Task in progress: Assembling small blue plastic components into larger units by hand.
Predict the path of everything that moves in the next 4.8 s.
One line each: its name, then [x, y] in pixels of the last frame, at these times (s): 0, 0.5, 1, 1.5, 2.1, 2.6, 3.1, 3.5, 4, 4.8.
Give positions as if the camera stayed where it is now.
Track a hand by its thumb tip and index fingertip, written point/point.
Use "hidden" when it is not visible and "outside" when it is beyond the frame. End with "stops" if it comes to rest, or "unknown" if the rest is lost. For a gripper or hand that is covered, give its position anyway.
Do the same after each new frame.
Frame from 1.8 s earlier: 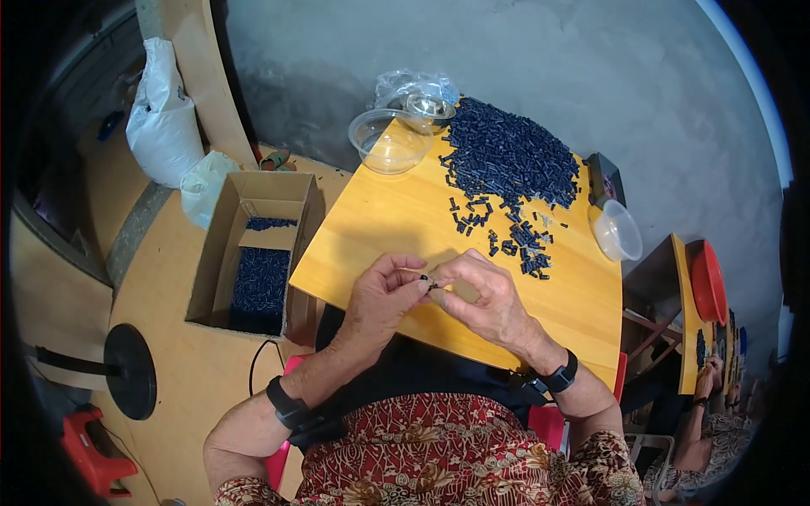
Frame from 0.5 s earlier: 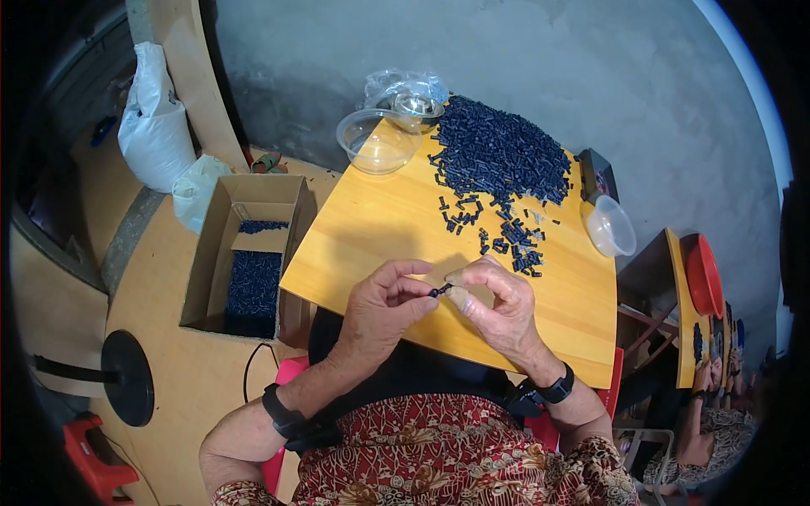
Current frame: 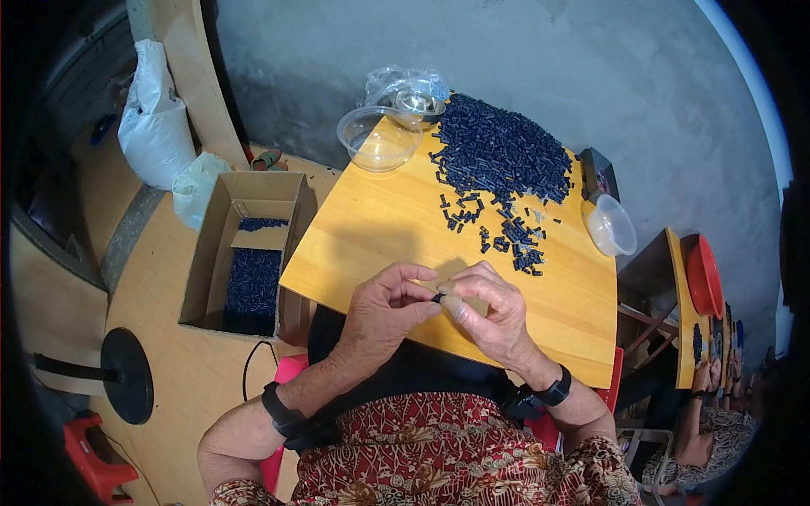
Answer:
small dark blue plastic plunger: [442, 295] [437, 292] [461, 278] [481, 266] stops
tiny metal spring: hidden hidden hidden hidden [537, 210] [523, 226] [484, 278] [450, 294] stops
left hand: [437, 309]/[433, 278] [433, 307]/[430, 272] [426, 308]/[428, 288] [422, 304]/[422, 292] [422, 305]/[421, 293] [422, 301]/[421, 291] [432, 299]/[430, 288] [432, 298]/[431, 284] [433, 298]/[432, 284] [439, 307]/[442, 296]
right hand: [449, 302]/[450, 294] [446, 301]/[448, 292] [478, 278]/[484, 277] [552, 229]/[553, 226] [544, 208]/[545, 208] [528, 234]/[532, 231] [494, 287]/[494, 272] [460, 303]/[462, 284] [461, 302]/[460, 292] [459, 301]/[460, 292]

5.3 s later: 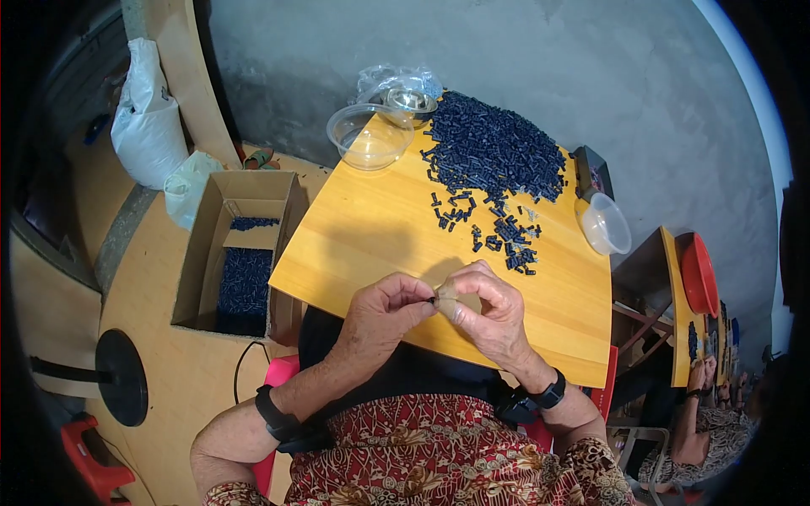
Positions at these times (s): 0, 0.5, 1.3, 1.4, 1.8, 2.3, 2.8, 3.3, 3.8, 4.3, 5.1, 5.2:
small dark blue plastic housing: [430, 300] [433, 301] [433, 304] [433, 304] [431, 304] [428, 300] [429, 300] [428, 297] [427, 294] [434, 291] [441, 271] [443, 272]
left hand: [431, 306]/[430, 296] [432, 307]/[432, 299] [431, 310]/[433, 300] [431, 310]/[432, 300] [430, 311]/[431, 301] [426, 306]/[428, 294] [428, 304]/[429, 295] [429, 316]/[435, 299] [419, 301]/[424, 288] [427, 295]/[431, 264] [436, 278]/[451, 249] [437, 276]/[455, 250]
right hand: [445, 305]/[448, 298] [446, 304]/[451, 296] [446, 308]/[453, 302] [446, 309]/[453, 301] [446, 312]/[447, 304] [435, 318]/[439, 297] [439, 314]/[439, 296] [450, 287]/[431, 285] [433, 303]/[429, 295] [440, 302]/[439, 286] [448, 287]/[445, 277] [448, 286]/[443, 275]

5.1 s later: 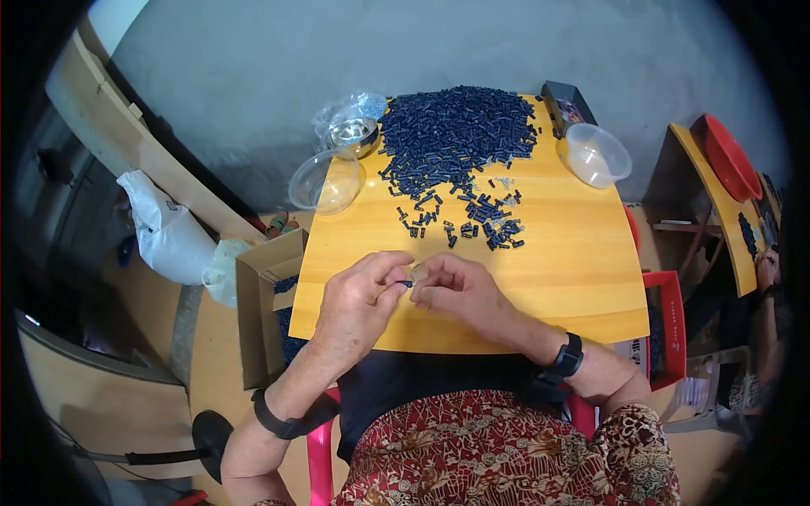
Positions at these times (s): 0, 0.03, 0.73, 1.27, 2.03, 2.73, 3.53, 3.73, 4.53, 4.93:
small dark blue plastic housing: [406, 283] [407, 284] [388, 285] [395, 301] [397, 302] [396, 302] [398, 305] [401, 306] [418, 314] [420, 313]
tiny metal spring: hidden hidden hidden hidden hidden hidden [454, 257] [445, 262] [424, 311] [425, 310]
left hand: [405, 290]/[408, 261] [404, 289]/[410, 261] [385, 290]/[390, 276] [394, 305]/[394, 294] [399, 309]/[399, 296] [398, 308]/[397, 296] [398, 310]/[399, 298] [402, 312]/[401, 299] [416, 322]/[415, 311] [417, 321]/[416, 310]
right hand: [422, 294]/[419, 285] [422, 293]/[418, 284] [433, 281]/[425, 271] [477, 307]/[466, 300] outside [469, 256]/[467, 245] [461, 257]/[462, 254] [453, 268]/[453, 263] [433, 313]/[429, 308] [434, 314]/[428, 309]

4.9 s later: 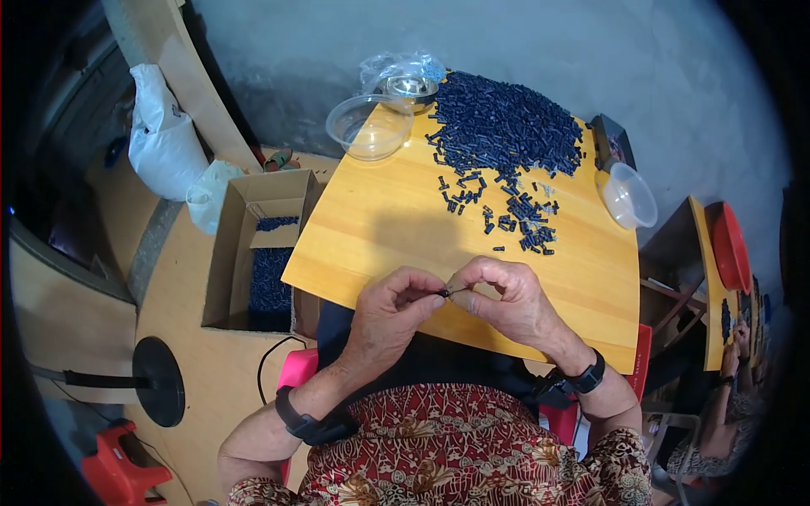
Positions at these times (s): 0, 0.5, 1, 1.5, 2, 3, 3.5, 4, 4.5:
left hand: [438, 300]/[438, 288] [441, 303]/[441, 286] [444, 303]/[441, 281] [447, 299]/[440, 273] [446, 299]/[440, 277] [443, 294]/[439, 268] [444, 297]/[440, 273] [438, 291]/[434, 270] [436, 289]/[432, 268]

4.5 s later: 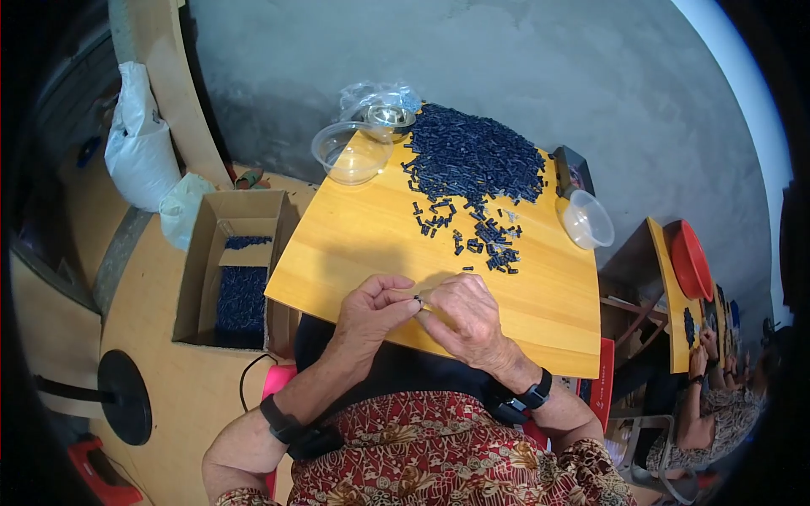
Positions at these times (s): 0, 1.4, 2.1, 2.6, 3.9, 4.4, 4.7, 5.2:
small dark blue plastic plunger: [467, 268] [467, 268] [467, 268] [467, 268] [467, 268] [450, 285] [438, 297] [421, 304]
right hand: [427, 313]/[430, 300] [426, 315]/[429, 303] [427, 316]/[430, 303] [427, 319]/[429, 305] [460, 281]/[465, 260] [470, 268]/[473, 266] [451, 302]/[451, 297] [431, 316]/[433, 309]

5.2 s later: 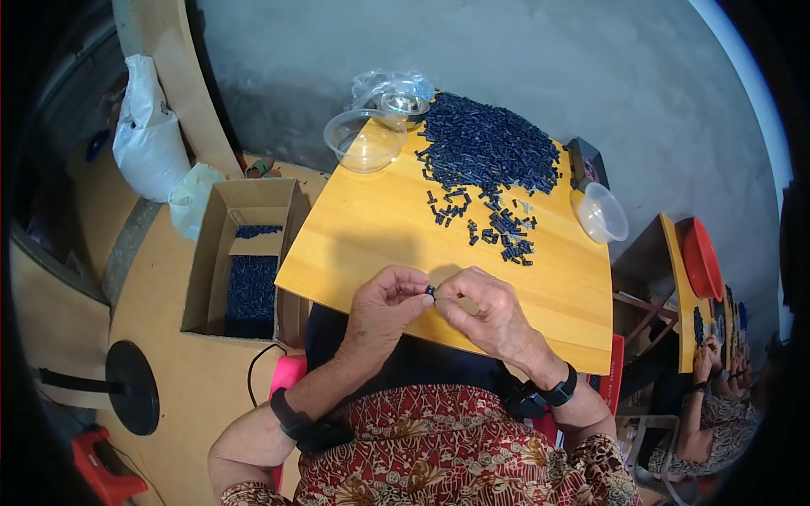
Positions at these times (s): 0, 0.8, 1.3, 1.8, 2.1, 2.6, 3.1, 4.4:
small dark blue plastic plunger: [435, 295] [436, 294] [437, 293] [451, 285] [449, 287] stops
left hand: [428, 299]/[425, 282] [426, 290]/[419, 268] [427, 292]/[419, 269] [434, 300]/[431, 286] [437, 299]/[434, 290] stops
right hand: [445, 307]/[447, 300] [444, 304]/[445, 287] [442, 304]/[442, 291] [456, 293]/[457, 285] [454, 295]/[456, 285] stops

